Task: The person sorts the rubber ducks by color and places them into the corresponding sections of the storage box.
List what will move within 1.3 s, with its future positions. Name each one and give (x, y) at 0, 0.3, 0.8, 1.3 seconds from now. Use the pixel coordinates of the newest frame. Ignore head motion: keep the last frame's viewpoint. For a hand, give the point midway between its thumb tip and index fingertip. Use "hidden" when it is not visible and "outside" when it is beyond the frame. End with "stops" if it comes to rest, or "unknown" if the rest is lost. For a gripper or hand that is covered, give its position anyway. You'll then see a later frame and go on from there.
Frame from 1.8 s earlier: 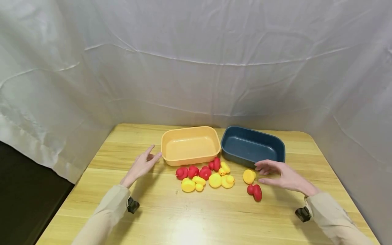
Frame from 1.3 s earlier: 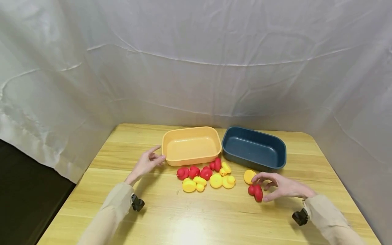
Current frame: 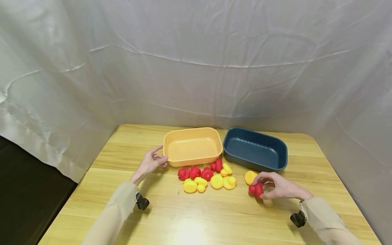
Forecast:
red rubber duck: (257, 191) (254, 182) (244, 164) (230, 150)
right hand: (258, 191) (256, 183) (245, 166) (230, 153)

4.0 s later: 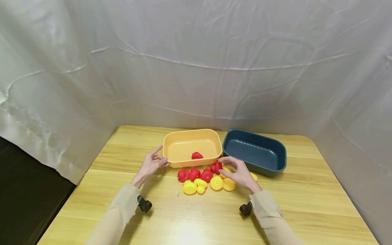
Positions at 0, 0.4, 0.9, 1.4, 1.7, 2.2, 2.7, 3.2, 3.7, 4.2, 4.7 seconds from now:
red rubber duck: (216, 167) (216, 167) (217, 168) (217, 170) (217, 170) (218, 170) (218, 169) (218, 169) (217, 166) (218, 161) (218, 153)
right hand: (220, 167) (220, 168) (219, 167) (218, 169) (217, 170) (217, 171) (218, 171) (219, 170) (219, 168) (219, 163) (220, 156)

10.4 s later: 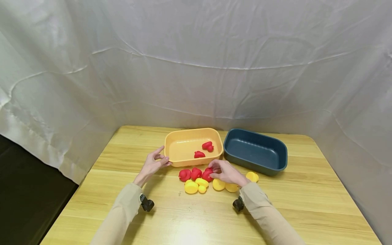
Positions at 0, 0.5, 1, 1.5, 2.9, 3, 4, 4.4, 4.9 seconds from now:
red rubber duck: (208, 174) (209, 174) (209, 172) (208, 167) (196, 152) (194, 152) (183, 151) (177, 155) (177, 155)
right hand: (210, 172) (211, 171) (211, 170) (211, 167) (197, 151) (196, 151) (185, 151) (185, 150) (191, 159)

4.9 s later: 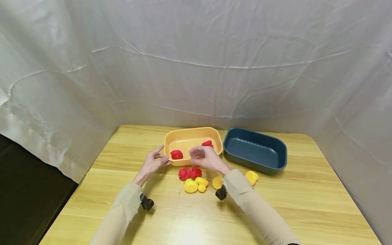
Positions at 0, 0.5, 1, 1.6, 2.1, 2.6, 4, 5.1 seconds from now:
red rubber duck: (196, 173) (196, 173) (196, 173) (196, 174) (195, 173) (196, 173) (196, 168) (193, 154)
right hand: (191, 158) (197, 169) (197, 172) (197, 171) (197, 173) (197, 172) (197, 168) (195, 154)

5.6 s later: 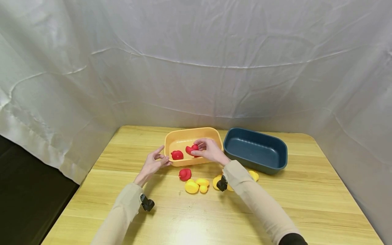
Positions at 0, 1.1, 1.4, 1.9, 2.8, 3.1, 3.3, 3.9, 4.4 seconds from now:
red rubber duck: (192, 150) (187, 157) stops
right hand: (193, 149) (193, 146) (191, 151) (189, 164) (184, 174) stops

